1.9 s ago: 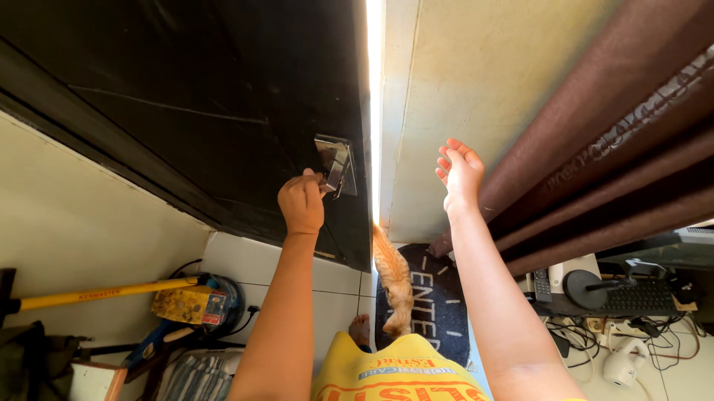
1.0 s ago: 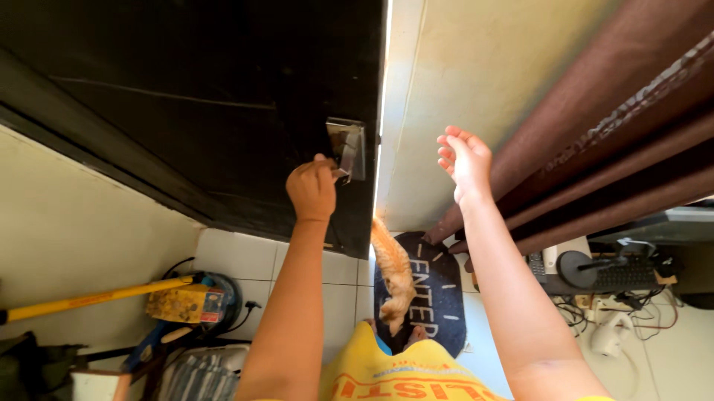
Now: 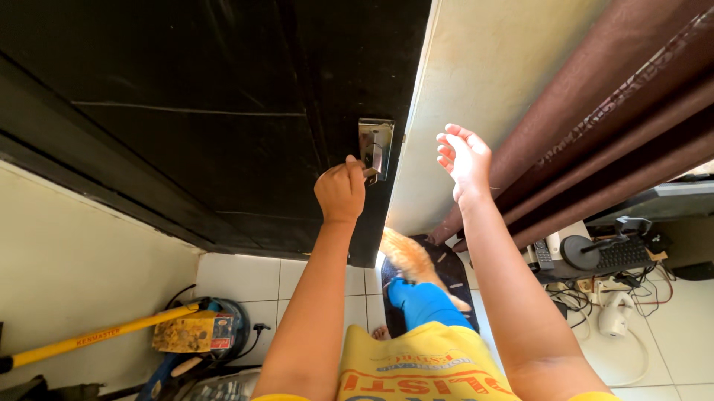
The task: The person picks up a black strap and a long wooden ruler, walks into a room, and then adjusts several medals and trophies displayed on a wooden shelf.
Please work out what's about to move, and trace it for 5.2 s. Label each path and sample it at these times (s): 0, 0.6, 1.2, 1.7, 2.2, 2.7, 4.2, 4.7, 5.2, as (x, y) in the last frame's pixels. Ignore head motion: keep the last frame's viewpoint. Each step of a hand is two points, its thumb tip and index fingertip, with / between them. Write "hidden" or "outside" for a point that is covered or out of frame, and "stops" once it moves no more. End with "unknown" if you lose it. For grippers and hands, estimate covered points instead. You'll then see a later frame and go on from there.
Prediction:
black panelled door with a crack: (245, 123) (241, 102) (230, 58) (223, 48) (229, 51) (231, 59) stops
left hand: (352, 158)/(363, 173) (355, 146)/(364, 161) (385, 99)/(362, 123) (386, 92)/(355, 110) (390, 91)/(354, 103) (354, 85)/(349, 81) (367, 83)/(355, 28) (422, 60)/(415, 13) (692, 242)/outside
right hand: (451, 136)/(448, 130) (446, 141)/(443, 135) (393, 112)/(465, 53) (383, 100)/(455, 47) (377, 104)/(388, 95) (379, 102)/(375, 104) (372, 101)/(352, 96) (493, 152)/(481, 147) outside

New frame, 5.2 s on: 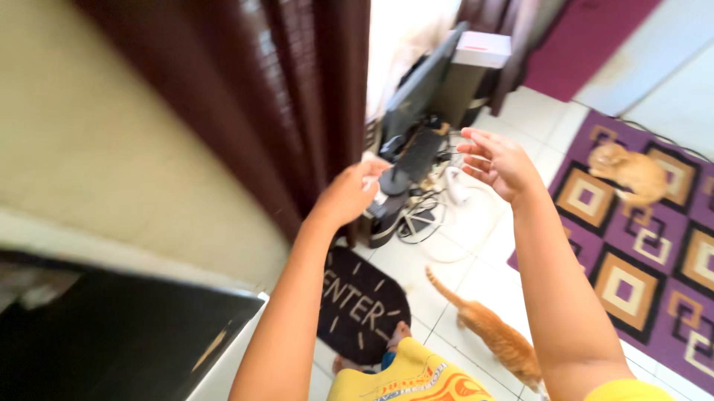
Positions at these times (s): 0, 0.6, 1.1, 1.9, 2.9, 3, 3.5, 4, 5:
left hand: (379, 182)/(391, 166) (533, 164)/(542, 159) (679, 236)/(690, 240) outside outside outside unknown
right hand: (476, 134)/(466, 133) (642, 175)/(629, 172) outside outside unknown

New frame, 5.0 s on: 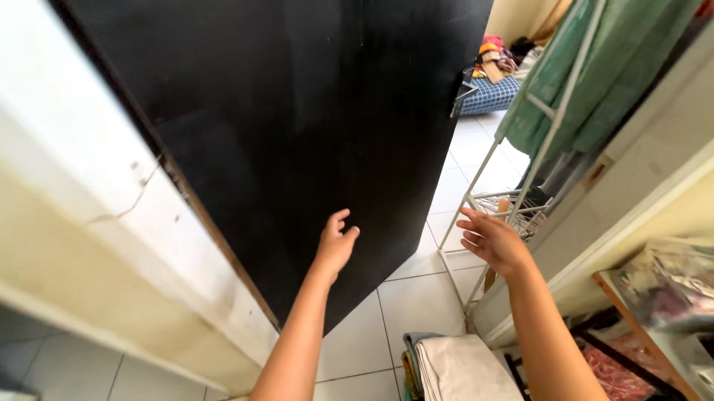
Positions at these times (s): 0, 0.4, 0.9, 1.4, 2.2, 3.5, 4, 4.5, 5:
plain black door: (307, 134) (307, 134) (328, 17) (356, 10) (355, 27) hidden hidden hidden hidden
left hand: (356, 229)/(346, 210) (371, 156)/(370, 143) (412, 116)/(416, 100) (422, 104)/(415, 90) (480, 46)/(481, 41) (576, 30)/(580, 34) (617, 36)/(622, 42) (633, 33)/(639, 38) (610, 14)/(614, 16)
right hand: (475, 217)/(463, 213) (440, 166)/(434, 165) (460, 130)/(457, 132) (476, 89)/(471, 92) (500, 52)/(498, 54) (609, 34)/(610, 36) (628, 44)/(630, 48) (651, 44)/(653, 47) (637, 22)/(639, 25)

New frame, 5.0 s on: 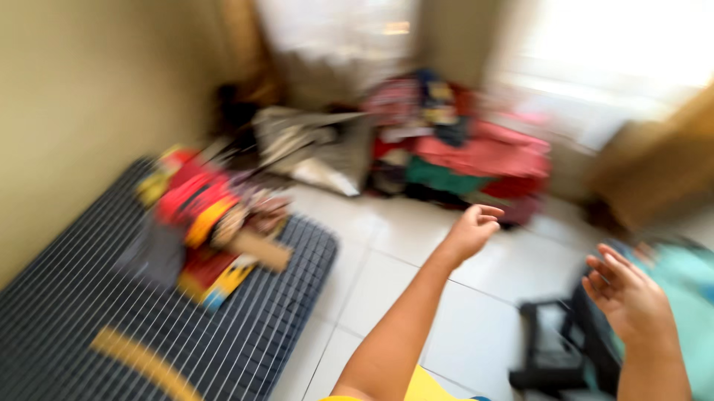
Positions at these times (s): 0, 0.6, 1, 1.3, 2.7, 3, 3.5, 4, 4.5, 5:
long curved yellow wooden ruler: (151, 364) (151, 364) (151, 364) (151, 364) (151, 364) (151, 364) (144, 361) outside outside hidden
left hand: (494, 226)/(496, 215) (299, 196)/(296, 190) (268, 194)/(267, 194) (238, 202)/(236, 202) (186, 354)/(176, 370) (185, 377)/(165, 394) (172, 374)/(176, 373) outside outside outside
right hand: (610, 260)/(601, 250) (385, 144)/(377, 142) (326, 123)/(319, 126) (291, 144)/(287, 152) (202, 260)/(207, 264) (191, 280)/(196, 282) (160, 344)/(169, 339) outside outside outside

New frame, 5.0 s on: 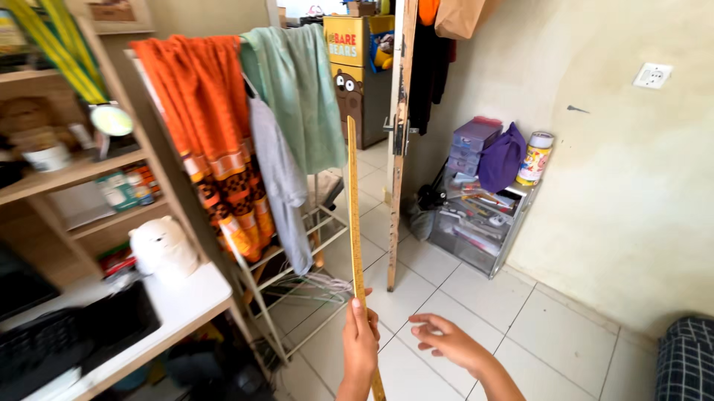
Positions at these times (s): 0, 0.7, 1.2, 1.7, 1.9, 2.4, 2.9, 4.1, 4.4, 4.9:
plain black door: (398, 139) (398, 139) (407, 90) (419, 90) (258, 116) stops
long curved yellow wooden ruler: (357, 262) (362, 159) (356, 129) (363, 120) (367, 114) (372, 90) (356, 75) (296, 45) (267, 39) (227, 42)
left hand: (356, 299)/(371, 291) (361, 176)/(372, 178) (350, 136)/(360, 139) (354, 122)/(366, 127) (358, 117)/(369, 121) (371, 92)/(378, 97) (359, 81)/(361, 84) (293, 63)/(298, 71) (266, 55)/(269, 63) (223, 49)/(221, 55)
right hand: (413, 329)/(412, 322) (408, 143)/(419, 137) (392, 94)/(410, 82) (407, 84)/(410, 76) (384, 85)/(388, 82) (368, 86)/(371, 81) (358, 74)/(359, 71) (299, 34)/(297, 37) (273, 45)/(269, 47) (238, 38)/(235, 41)

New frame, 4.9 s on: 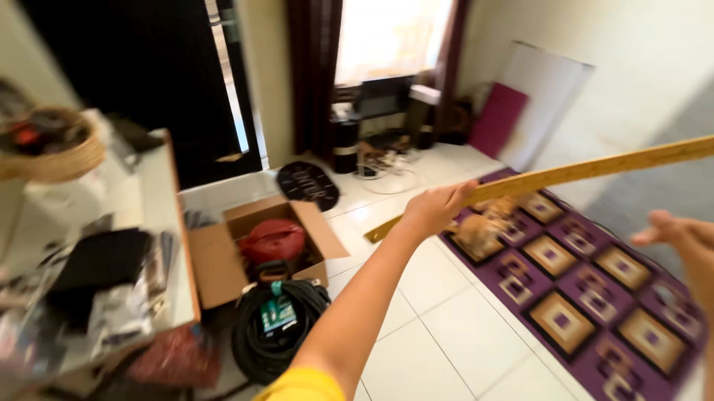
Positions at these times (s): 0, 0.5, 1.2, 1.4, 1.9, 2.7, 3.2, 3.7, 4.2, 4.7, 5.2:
long curved yellow wooden ruler: (535, 180) (432, 137) (372, 71) (373, 58) (319, 58) (225, 51) (197, 35) (152, 40) (111, 43) (103, 45) (40, 85)
left hand: (471, 184)/(471, 190) (423, 131)/(410, 142) (358, 71)/(346, 57) (351, 63)/(348, 49) (303, 68)/(297, 58) (221, 62)/(209, 53) (215, 69)/(204, 64) (178, 73)/(167, 68) (162, 80)/(151, 76) (152, 69)/(141, 66) (81, 59)/(67, 55)
right hand: (648, 217)/(636, 212) (472, 140)/(467, 119) (405, 82)/(411, 84) (400, 67)/(404, 70) (338, 53)/(338, 56) (239, 57)/(234, 58) (213, 32)/(204, 30) (167, 40)/(158, 38) (133, 42)/(125, 40) (116, 46)/(104, 43) (47, 84)/(31, 82)

